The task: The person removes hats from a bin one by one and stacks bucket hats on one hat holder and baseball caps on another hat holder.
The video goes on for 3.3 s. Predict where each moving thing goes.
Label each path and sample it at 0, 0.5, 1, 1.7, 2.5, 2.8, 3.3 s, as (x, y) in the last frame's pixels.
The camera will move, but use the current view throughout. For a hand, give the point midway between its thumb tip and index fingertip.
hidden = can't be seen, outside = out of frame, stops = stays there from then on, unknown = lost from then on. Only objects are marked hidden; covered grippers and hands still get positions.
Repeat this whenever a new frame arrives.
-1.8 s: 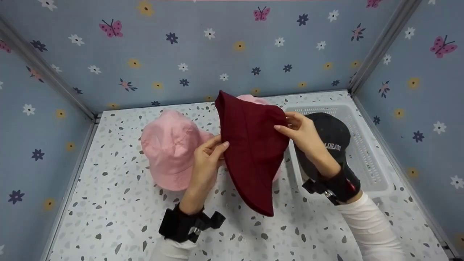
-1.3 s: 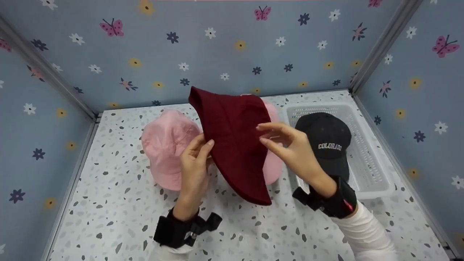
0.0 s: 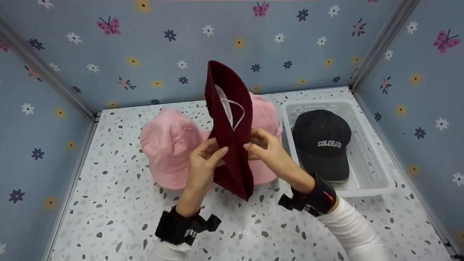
maroon bucket hat: (229, 130) (222, 137) (210, 130) (201, 126) (190, 116) (182, 111) (178, 107)
left hand: (221, 141) (201, 145) (175, 149) (145, 145) (132, 129) (125, 123) (118, 120)
right hand: (239, 137) (239, 138) (244, 132) (254, 118) (249, 99) (239, 93) (231, 84)

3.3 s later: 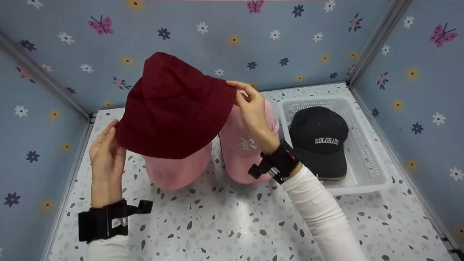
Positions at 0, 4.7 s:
maroon bucket hat: (172, 107) (172, 148)
right hand: (226, 83) (200, 149)

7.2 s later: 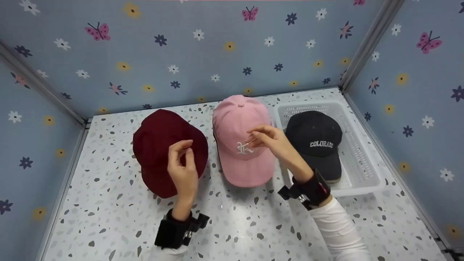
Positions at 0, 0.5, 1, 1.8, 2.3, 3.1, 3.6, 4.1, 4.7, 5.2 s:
dark gray Colorado baseball cap: (315, 144) (315, 144) (315, 144) (315, 144) (315, 144) (312, 147) (313, 148) (312, 139) (313, 129) (313, 125)
left hand: (186, 142) (240, 141) (269, 152) (284, 163) (287, 169) (293, 174) (293, 174) (291, 174) (289, 175) (283, 170)
right hand: (245, 130) (272, 112) (289, 108) (317, 106) (321, 109) (318, 123) (319, 122) (322, 111) (328, 103) (331, 99)

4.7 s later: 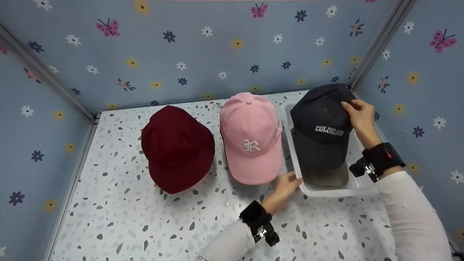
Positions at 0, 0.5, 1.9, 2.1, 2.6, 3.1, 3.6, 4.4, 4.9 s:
dark gray Colorado baseball cap: (322, 128) (323, 123) (310, 128) (307, 125) (295, 116) (282, 106) (273, 103) (269, 106) (270, 107)
left hand: (296, 173) (290, 168) (282, 157) (279, 156) (269, 150) (258, 146) (252, 145) (247, 146) (239, 135)
right hand: (337, 101) (341, 97) (335, 101) (334, 99) (330, 100) (321, 110) (299, 125) (292, 132) (295, 132)

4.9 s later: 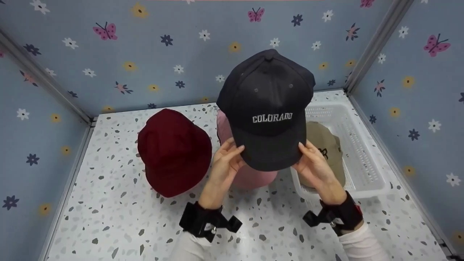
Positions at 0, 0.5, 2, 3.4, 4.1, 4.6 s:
dark gray Colorado baseball cap: (266, 111) (267, 114) (252, 102) (249, 123) (250, 130) (248, 132)
left hand: (236, 139) (214, 107) (205, 84) (209, 106) (213, 112) (212, 116)
right hand: (291, 135) (294, 137) (279, 125) (273, 148) (275, 151) (272, 154)

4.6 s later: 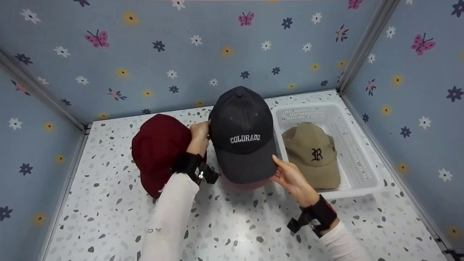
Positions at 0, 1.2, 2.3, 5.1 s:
dark gray Colorado baseball cap: (242, 135) (242, 140) (242, 141) (245, 145)
left hand: (205, 120) (206, 125) (207, 124) (209, 131)
right hand: (266, 155) (264, 162) (260, 112) (262, 126)

